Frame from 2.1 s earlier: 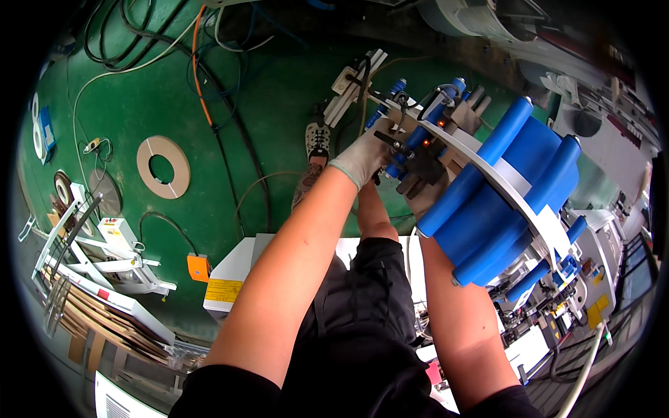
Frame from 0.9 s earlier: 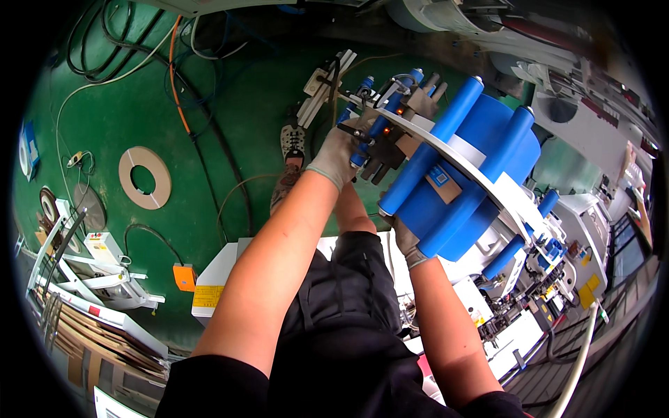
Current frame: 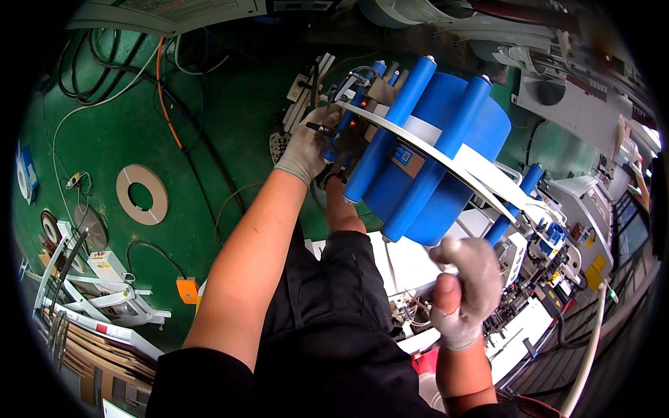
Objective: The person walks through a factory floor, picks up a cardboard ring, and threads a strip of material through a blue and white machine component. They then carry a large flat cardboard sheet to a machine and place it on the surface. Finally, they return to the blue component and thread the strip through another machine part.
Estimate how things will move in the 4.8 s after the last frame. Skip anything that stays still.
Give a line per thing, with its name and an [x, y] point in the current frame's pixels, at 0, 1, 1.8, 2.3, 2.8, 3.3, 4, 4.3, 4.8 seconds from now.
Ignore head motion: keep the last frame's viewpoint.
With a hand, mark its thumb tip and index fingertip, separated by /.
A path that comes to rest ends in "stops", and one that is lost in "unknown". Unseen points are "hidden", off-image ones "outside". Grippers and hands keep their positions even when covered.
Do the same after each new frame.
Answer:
tan edge-banding strip: [412, 164] [415, 157] [500, 272] [534, 332] [523, 333] [524, 323] [531, 312] [532, 308] [531, 305]
small blue sticker: [402, 156] hidden [517, 297] [538, 330] [531, 326] [525, 322] [535, 314] [534, 306] hidden
left hand: [338, 113]/[340, 106] [333, 125]/[346, 114] [469, 270]/[475, 226] [527, 343]/[531, 328] [520, 341]/[521, 331] [521, 331]/[521, 322] [524, 316]/[522, 309] [529, 317]/[528, 305] [529, 316]/[527, 303]
right hand: [429, 269]/[438, 238] [449, 198]/[446, 196] [530, 303]/[517, 302] [542, 327]/[548, 320] [518, 334]/[527, 329] [520, 325]/[531, 317] [527, 316]/[540, 312] [523, 313]/[532, 312] [529, 301]/[533, 305]

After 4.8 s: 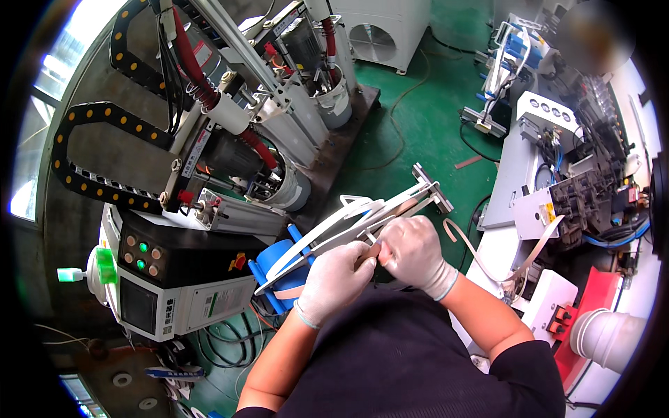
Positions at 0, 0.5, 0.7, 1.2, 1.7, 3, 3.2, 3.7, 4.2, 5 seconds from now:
tan edge-banding strip: [371, 252] [376, 247] [379, 236] [456, 162] [337, 250] [347, 222] [341, 232] hidden hidden hidden
left hand: [371, 262]/[369, 255] [370, 260]/[367, 255] [369, 253]/[366, 251] [454, 170]/[453, 163] [365, 209]/[365, 194] [331, 229]/[331, 221] [331, 238]/[332, 221] [288, 357]/[295, 348] [285, 353]/[285, 345] [293, 364]/[293, 357]
right hand: [387, 242]/[391, 239] [390, 235]/[392, 234] [437, 201]/[432, 200] [447, 237]/[443, 237] [484, 272]/[481, 272] [383, 411]/[383, 408] [386, 416]/[384, 414] [439, 397]/[439, 396] [438, 389]/[438, 388] [441, 394]/[443, 394]

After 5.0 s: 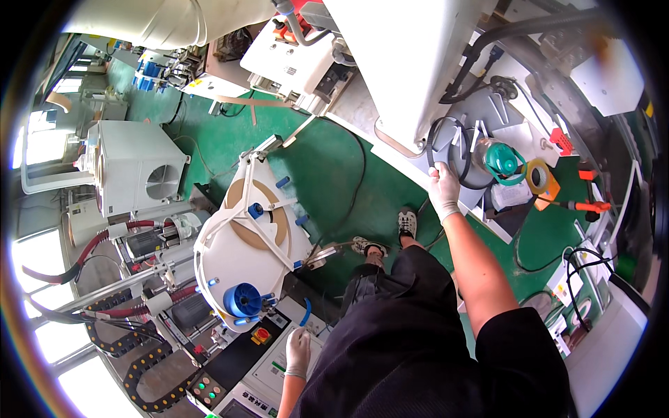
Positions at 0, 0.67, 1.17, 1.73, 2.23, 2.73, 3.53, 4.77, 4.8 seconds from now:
black rubber belt loop: [447, 147] [443, 157] [455, 133] [454, 134] [454, 134] [454, 134] [454, 134] hidden hidden
left hand: [308, 334]/[305, 330] [313, 333]/[311, 329] [315, 329]/[314, 325] [299, 305]/[301, 297] [316, 242]/[318, 244] [380, 258]/[377, 254] [490, 327]/[490, 319] [571, 307]/[569, 306] [579, 304]/[577, 302]
right hand: [432, 170]/[435, 165] [430, 163]/[421, 160] [445, 141]/[445, 138] [446, 268]/[449, 267] [432, 356]/[434, 354] [419, 365]/[420, 361] [410, 361]/[406, 359] [632, 290]/[636, 285] [633, 289]/[637, 284]

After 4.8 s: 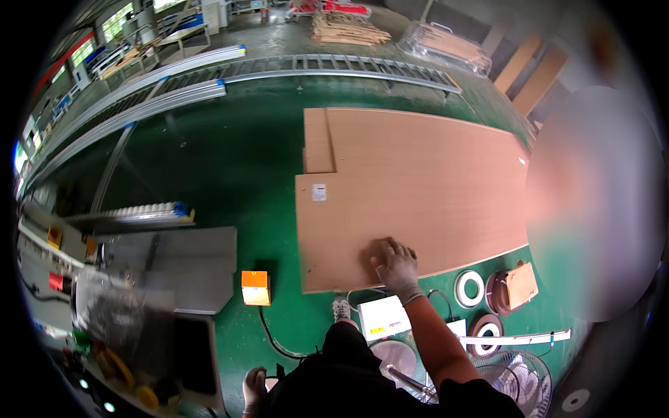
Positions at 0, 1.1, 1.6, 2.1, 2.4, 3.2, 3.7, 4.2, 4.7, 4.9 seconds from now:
large tan board with white label: [415, 222] [429, 239] [432, 236] [441, 230] [418, 230] [389, 233] [384, 235] [422, 235] [382, 232] [354, 226]
left hand: [263, 371]/[267, 370] [265, 279]/[266, 288] [262, 276]/[260, 282] [270, 271]/[264, 270] [244, 285]/[250, 277] [311, 278]/[318, 275] [308, 281]/[318, 276] [276, 283]/[286, 275] [249, 260]/[254, 253] [228, 267]/[232, 260]
right hand: [380, 260]/[391, 241] [424, 238]/[435, 223] [468, 240]/[480, 232] [469, 245]/[480, 234] [466, 238]/[473, 228] [462, 215]/[465, 209] [448, 215]/[453, 208] [452, 226]/[456, 212] [429, 189]/[430, 173] [411, 179]/[412, 163]

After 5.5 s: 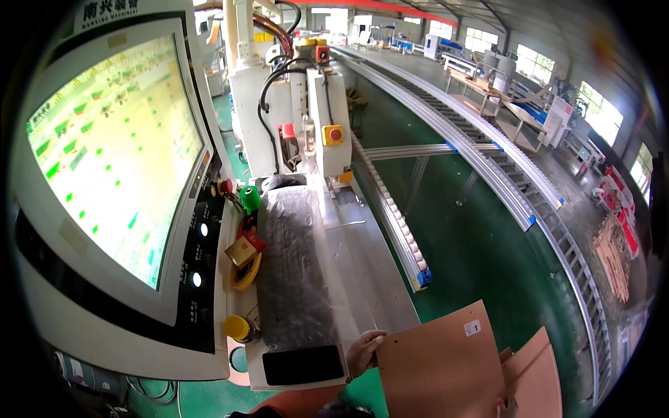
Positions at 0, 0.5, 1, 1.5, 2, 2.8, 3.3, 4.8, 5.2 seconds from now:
large tan board with white label: [444, 387] [447, 383] [444, 415] outside [459, 411] [441, 376] outside [453, 409] [441, 383]
left hand: [380, 337]/[386, 335] [387, 341]/[384, 332] [377, 335]/[369, 320] [364, 351]/[367, 333] [374, 356]/[378, 344] [393, 361]/[387, 332] [370, 338]/[371, 313] [364, 342]/[372, 323] [383, 353]/[383, 330]
right hand: [500, 397]/[511, 390] [504, 390]/[510, 390] [501, 402]/[499, 404] [489, 395]/[490, 399] [495, 391]/[498, 389] [487, 332]/[487, 341] [473, 389]/[488, 380] outside outside

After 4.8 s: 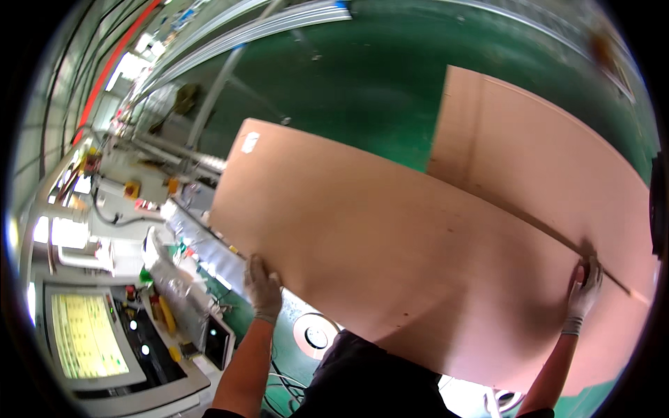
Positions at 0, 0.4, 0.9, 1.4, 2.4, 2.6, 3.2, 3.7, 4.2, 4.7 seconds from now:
large tan board with white label: [418, 261] [371, 246] [368, 220] [369, 223] [318, 192] [314, 192] [309, 185] [302, 202] [290, 206] [278, 204]
left hand: [272, 275]/[258, 258] [282, 274]/[262, 257] [286, 272]/[265, 255] [285, 273]/[264, 256] [289, 270]/[267, 252] [290, 268]/[267, 251] [290, 280]/[270, 258] [278, 276]/[259, 258] stops
right hand: [583, 269]/[591, 260] [521, 214]/[531, 209] [527, 192]/[541, 196] [530, 200]/[544, 214] [445, 123]/[466, 132] [424, 126]/[447, 133] [419, 118]/[448, 130] [408, 140]/[427, 140] [384, 149]/[400, 142] [352, 147]/[365, 148]

